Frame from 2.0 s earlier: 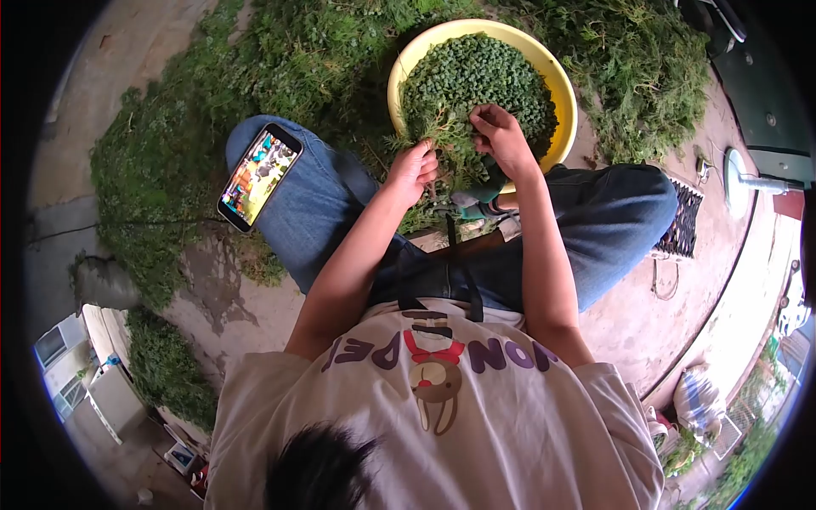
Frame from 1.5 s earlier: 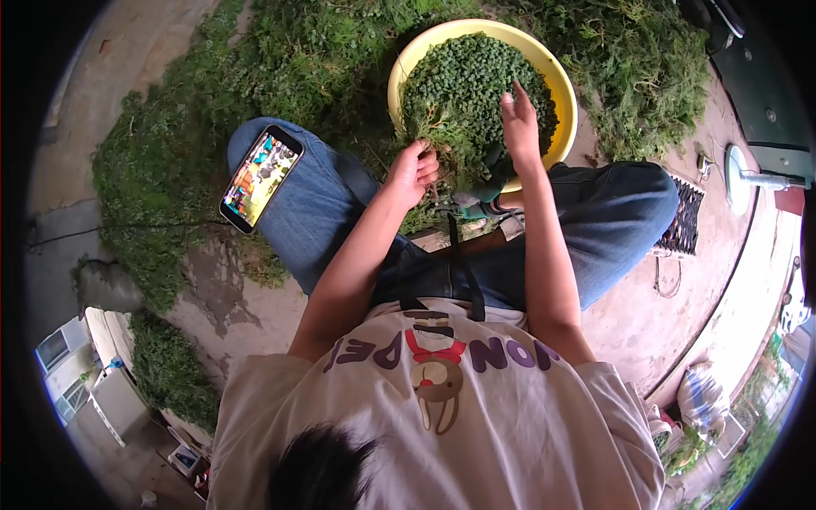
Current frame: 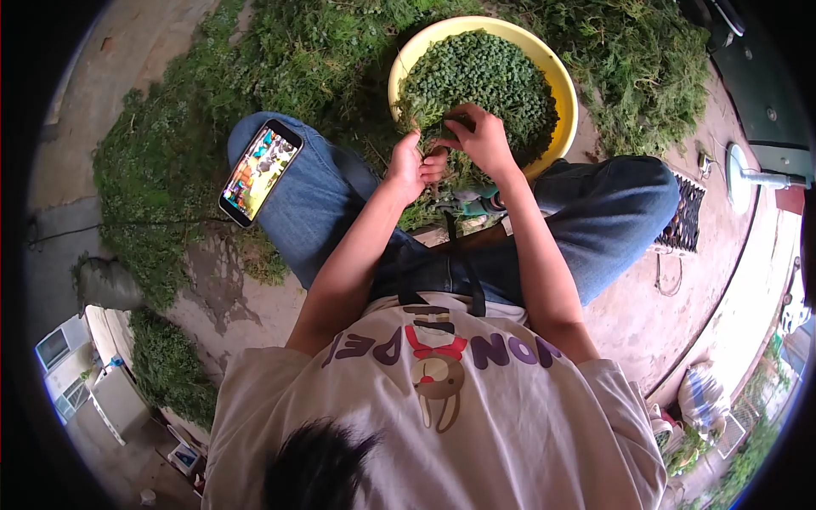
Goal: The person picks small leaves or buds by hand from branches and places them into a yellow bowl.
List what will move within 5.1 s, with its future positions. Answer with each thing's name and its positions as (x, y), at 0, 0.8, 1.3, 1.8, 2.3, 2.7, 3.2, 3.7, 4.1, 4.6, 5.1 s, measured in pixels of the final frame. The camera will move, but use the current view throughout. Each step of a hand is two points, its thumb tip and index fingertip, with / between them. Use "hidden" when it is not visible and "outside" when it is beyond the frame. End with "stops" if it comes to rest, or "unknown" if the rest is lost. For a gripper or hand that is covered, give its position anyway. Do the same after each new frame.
green cypress sprig: (436, 130) (442, 121) (429, 110) (425, 117) (428, 107) (427, 119) (436, 127) (439, 128) (428, 123) (432, 120) (416, 124)
left hand: (416, 126)/(440, 146) (417, 120)/(445, 141) (400, 110)/(441, 129) (408, 117)/(444, 146) (414, 117)/(444, 142) (408, 119)/(427, 148) (411, 120)/(436, 154) (416, 127)/(430, 131) (412, 128)/(425, 132) (415, 128)/(428, 139) (413, 129)/(421, 138)
right hand: (452, 123)/(452, 115) (518, 96)/(516, 83) (460, 112)/(467, 123) (457, 113)/(456, 99) (446, 115)/(451, 110) (512, 74)/(513, 61) (457, 109)/(453, 105) (498, 81)/(493, 77) (464, 121)/(456, 112) (448, 129)/(449, 119) (438, 134)/(442, 124)

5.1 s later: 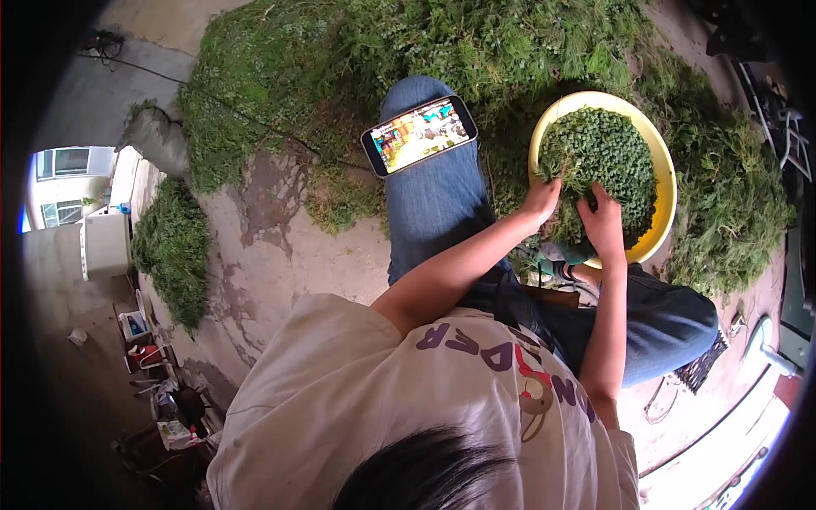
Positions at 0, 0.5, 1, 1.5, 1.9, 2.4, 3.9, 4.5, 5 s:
green cypress sprig: (566, 178) (564, 180) (560, 179) (581, 183) (581, 184) (578, 186) (579, 182) (572, 188) (575, 196)
left hand: (559, 180)/(558, 189) (554, 177)/(561, 181) (549, 167)/(557, 179) (566, 191)/(568, 183) (567, 190)/(569, 186) (564, 192)/(563, 194) (568, 191)/(565, 199) (556, 192)/(564, 191) (564, 184)/(572, 173)
right hand: (584, 199)/(590, 192) (567, 201)/(568, 217) (582, 187)/(581, 209) (629, 186)/(622, 179) (601, 192)/(600, 191) (635, 179)/(640, 179) (589, 201)/(586, 197) (583, 200)/(583, 218) (634, 190)/(647, 181)

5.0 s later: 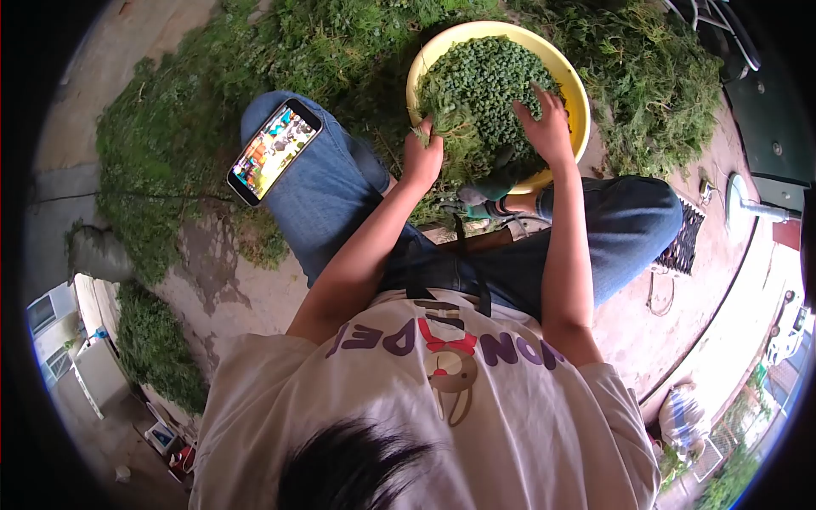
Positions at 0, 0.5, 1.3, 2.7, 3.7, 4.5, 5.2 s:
green cypress sprig: (454, 134) (461, 130) (471, 133) (466, 114) (472, 122) (467, 127) (478, 124)
left hand: (436, 128)/(441, 113) (450, 138)/(452, 127) (472, 121)/(468, 136) (458, 124)/(452, 120) (469, 124)/(470, 128) (471, 129)/(464, 130) (486, 133)/(477, 134)
right hand: (515, 101)/(529, 86) (484, 116)/(483, 110) (494, 106)/(492, 106) (538, 84)/(529, 80) (487, 101)/(485, 95) (481, 106)/(477, 113) (499, 100)/(490, 102)

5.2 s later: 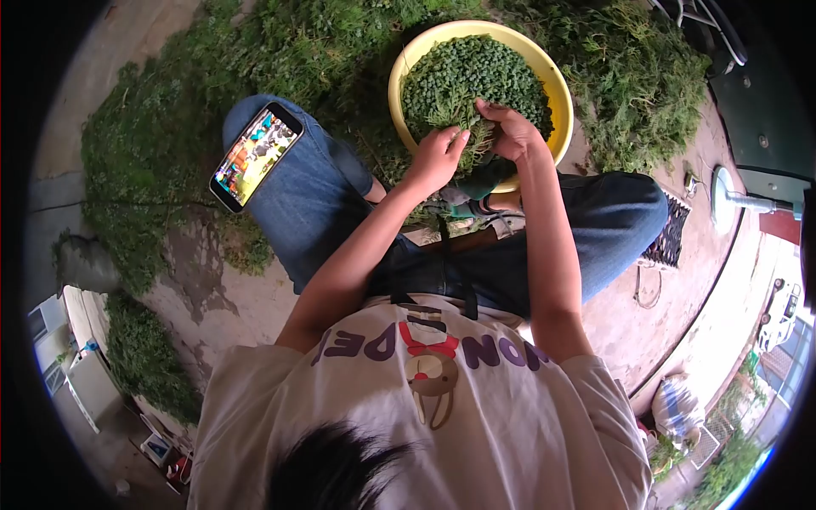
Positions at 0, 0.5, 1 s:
green cypress sprig: (460, 124) (437, 128) (443, 128)
left hand: (468, 133)/(459, 134) (432, 131)/(432, 136) (438, 136)/(434, 136)
right hand: (481, 100)/(473, 102) (539, 79)/(512, 71) (491, 97)/(488, 89)

